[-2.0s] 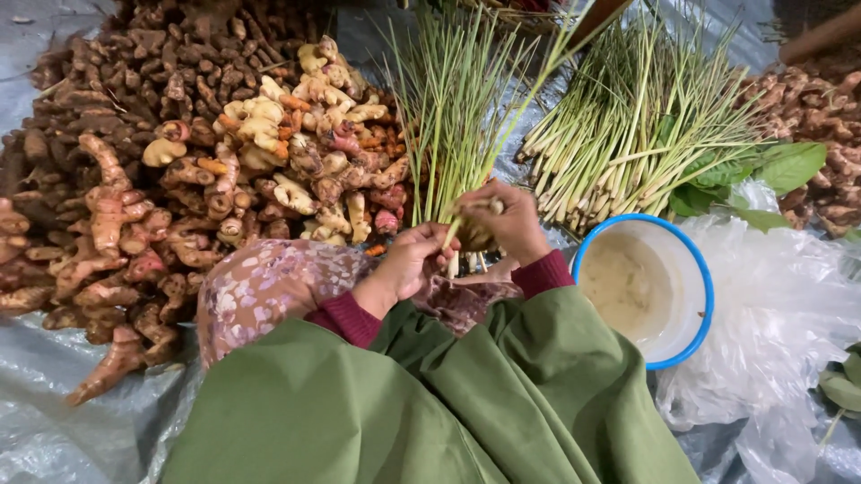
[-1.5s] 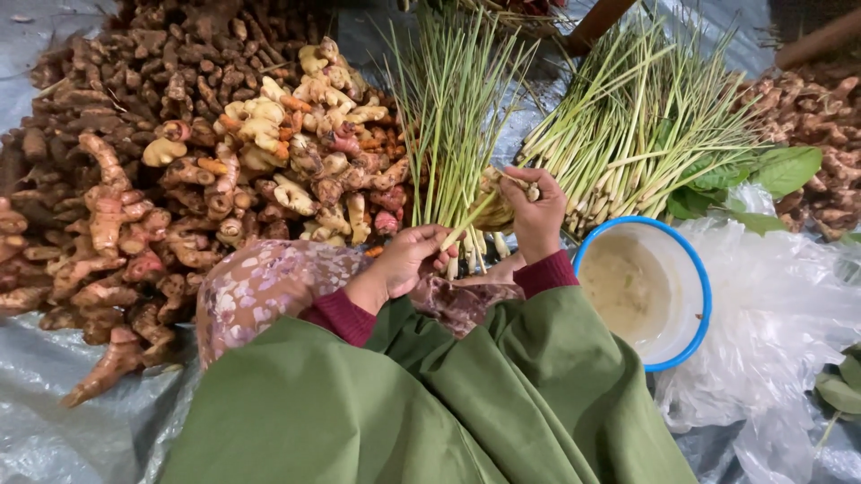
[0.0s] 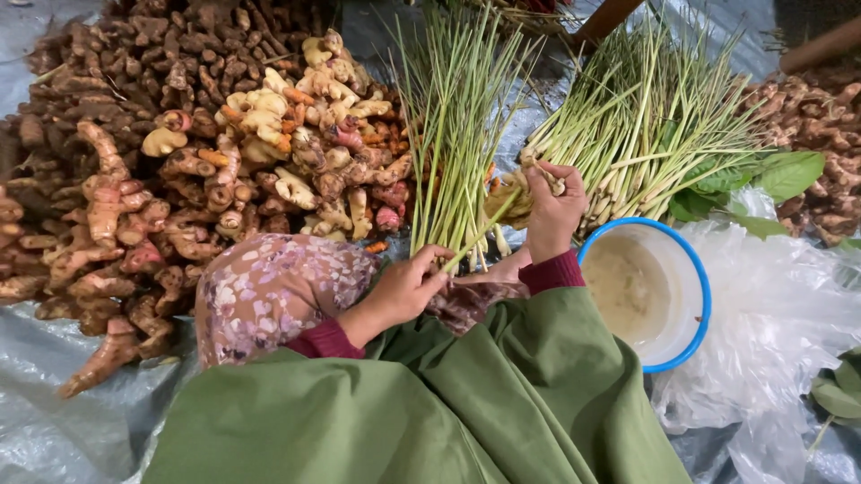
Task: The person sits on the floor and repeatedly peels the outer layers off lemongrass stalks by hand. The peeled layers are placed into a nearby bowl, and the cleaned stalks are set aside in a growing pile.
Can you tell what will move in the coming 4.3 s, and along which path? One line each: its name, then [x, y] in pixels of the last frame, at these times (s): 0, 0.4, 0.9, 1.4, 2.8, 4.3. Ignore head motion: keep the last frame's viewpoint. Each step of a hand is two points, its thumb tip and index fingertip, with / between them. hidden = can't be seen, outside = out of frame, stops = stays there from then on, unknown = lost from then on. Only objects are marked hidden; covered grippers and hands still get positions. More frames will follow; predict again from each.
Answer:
yellowish-brown fibrous bundle: [511, 200] [456, 233] [482, 219] [515, 200] [471, 215] [533, 206]
lemongrass stalk: [535, 175] [509, 159] [512, 173] [525, 183] [501, 149] [438, 144]
left hand: [444, 276]/[455, 256] [420, 241]/[427, 238] [429, 249]/[426, 239] [438, 247]/[436, 255] [432, 246]/[441, 269] [452, 218]/[440, 213]
right hand: [530, 167]/[541, 163] [449, 208]/[456, 193] [485, 188]/[498, 181] [528, 167]/[540, 162] [474, 188]/[483, 178] [561, 179]/[568, 182]

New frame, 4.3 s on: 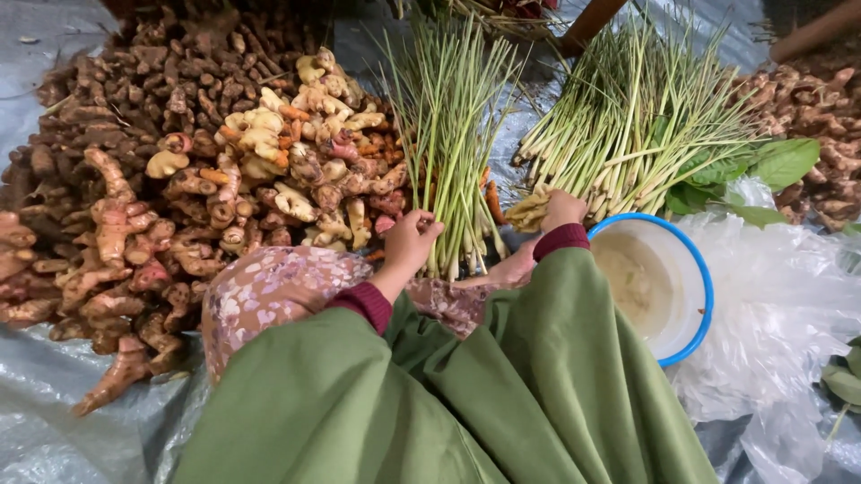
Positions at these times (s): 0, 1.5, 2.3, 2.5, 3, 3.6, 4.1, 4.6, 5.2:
yellowish-brown fibrous bundle: [529, 211] [434, 261] [433, 254] [467, 217] [437, 252] [448, 249] [509, 205] [474, 225] [507, 207]
lemongrass stalk: hidden [506, 157] [487, 139] [504, 159] [492, 148] [506, 155] [526, 181] [502, 194] [517, 193]
left hand: [446, 227]/[435, 223] [406, 198]/[421, 198] [424, 210]/[437, 230] [432, 219]/[442, 253] [415, 211]/[445, 237] [441, 233]/[446, 235] [444, 274]/[458, 264] [430, 245]/[427, 273] [427, 252]/[441, 244]
right hand: [555, 183]/[562, 185] [448, 224]/[445, 217] [428, 235]/[427, 227] [485, 190]/[484, 181] [438, 228]/[438, 221] [457, 224]/[450, 219] [524, 175]/[531, 171] [484, 189]/[490, 181] [520, 174]/[529, 170]

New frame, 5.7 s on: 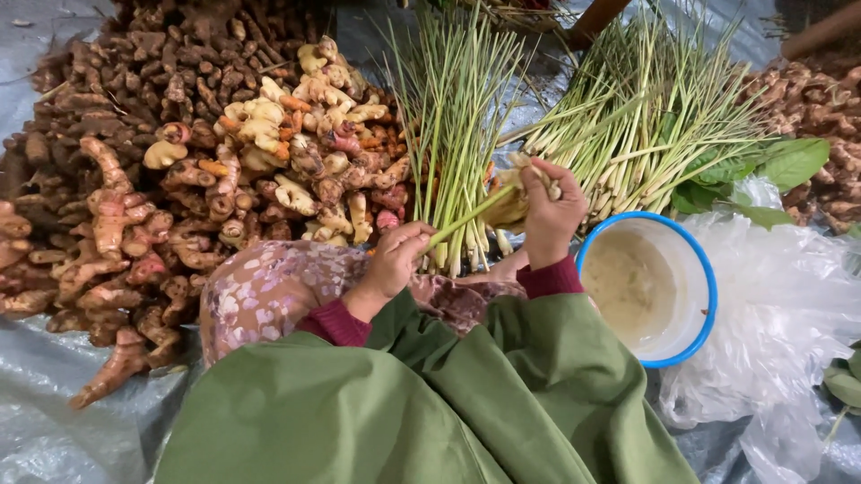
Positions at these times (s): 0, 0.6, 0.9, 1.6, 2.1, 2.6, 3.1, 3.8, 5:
yellowish-brown fibrous bundle: [506, 199] [454, 236] [496, 207] [511, 198] [454, 227] [427, 241] [488, 197] [417, 259] [428, 280]
lemongrass stalk: [518, 183] [495, 154] [509, 182] [512, 183] [500, 153] [484, 130] [507, 158] [362, 117] [323, 128]
left hand: [425, 236]/[440, 233] [423, 228]/[430, 224] [433, 242]/[441, 237] [436, 245]/[444, 241] [428, 227]/[436, 219] [399, 218]/[411, 211] [420, 231]/[428, 199] [390, 186]/[401, 183] [364, 173]/[367, 168]
right hand: [523, 169]/[533, 158] [438, 214]/[442, 199] [504, 175]/[508, 167] [521, 166]/[526, 157] [448, 201]/[453, 187] [422, 214]/[420, 199] [488, 163]/[492, 159] [404, 254]/[398, 244] [410, 232]/[415, 227]

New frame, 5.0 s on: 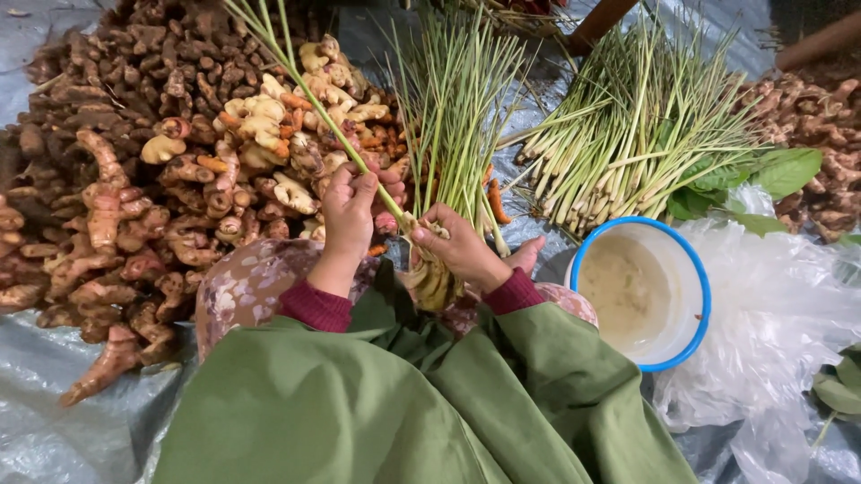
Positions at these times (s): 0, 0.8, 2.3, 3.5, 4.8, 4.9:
yellowish-brown fibrous bundle: [430, 278] [533, 232] [452, 224] [484, 202] [462, 230] [479, 217]
lemongrass stalk: [330, 124] [431, 146] hidden hidden hidden hidden
lemongrass stalk: hidden hidden [525, 149] [513, 148] [508, 134] [519, 150]
left hand: [369, 170]/[372, 165] [444, 207]/[422, 183] [420, 172]/[436, 175] [430, 230]/[459, 216] [439, 229]/[455, 212] [440, 235]/[458, 218]
right hand: [414, 230]/[418, 225] [546, 200]/[551, 193] [460, 191]/[490, 180] [494, 168]/[495, 164] [456, 192]/[463, 181] [486, 176]/[490, 168]

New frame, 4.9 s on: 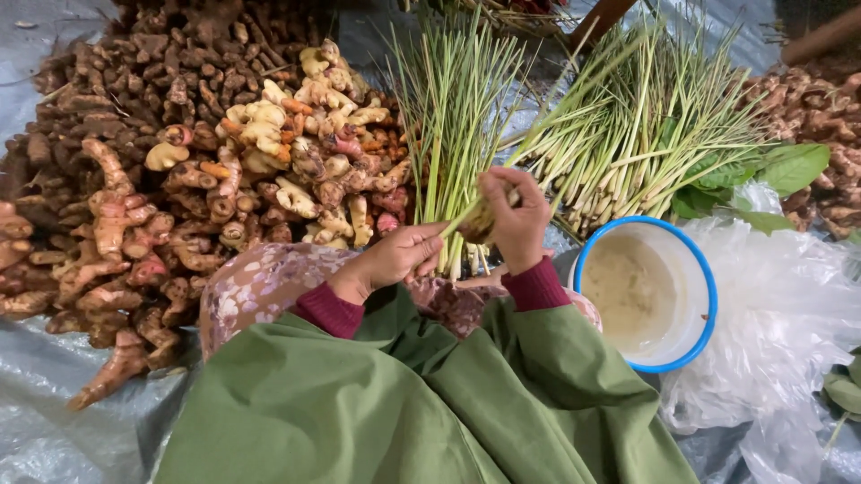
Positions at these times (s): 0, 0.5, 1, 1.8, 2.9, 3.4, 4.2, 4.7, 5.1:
yellowish-brown fibrous bundle: [479, 221] [450, 241] [522, 193] [437, 243] [437, 247] [527, 200] [471, 225] [460, 232] [450, 238]
lemongrass stalk: [518, 153] [506, 139] [532, 175] [502, 148] [501, 143] [529, 179] [520, 152] [494, 139] [482, 128]
left hand: [440, 239]/[458, 221] [425, 226]/[447, 228] [447, 240]/[446, 225] [410, 207]/[412, 255] [421, 214]/[429, 233] [443, 232]/[443, 262] [437, 219]/[447, 226] [454, 230]/[453, 222] [446, 226]/[445, 221]
right hand: [485, 180]/[489, 172] [436, 208]/[447, 193] [551, 153]/[565, 150] [421, 228]/[428, 212] [427, 223]/[434, 209] [536, 159]/[550, 155] [465, 193]/[476, 180] [466, 196]/[482, 174] [446, 213]/[480, 154]

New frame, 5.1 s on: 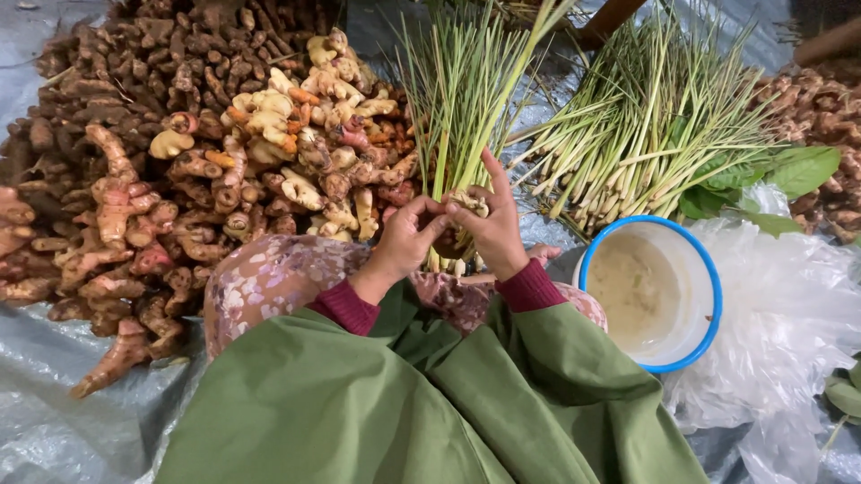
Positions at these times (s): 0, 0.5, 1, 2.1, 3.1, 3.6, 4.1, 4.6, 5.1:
yellowish-brown fibrous bundle: [456, 230] [453, 237] [464, 226] [522, 190] [513, 204] [499, 213] [477, 221] [529, 201] [573, 220]
lemongrass stalk: [492, 118] [487, 114] [493, 114] [539, 169] [536, 176] [531, 160] [513, 133] [498, 152] [439, 152]
left hand: [453, 218]/[452, 213] [462, 230]/[448, 209] [462, 229]/[450, 215] [462, 235]/[463, 220] [463, 257]/[456, 281] [442, 216]/[453, 215] [458, 227]/[457, 212] [464, 282]/[465, 265] [438, 252]/[424, 211]
right hand: [454, 204]/[489, 145] [467, 194]/[509, 138] [464, 197]/[499, 148] [548, 157]/[566, 136] [545, 160]/[535, 162] [508, 169]/[511, 170] [459, 191]/[472, 198] [548, 152]/[541, 163] [581, 190]/[598, 182]

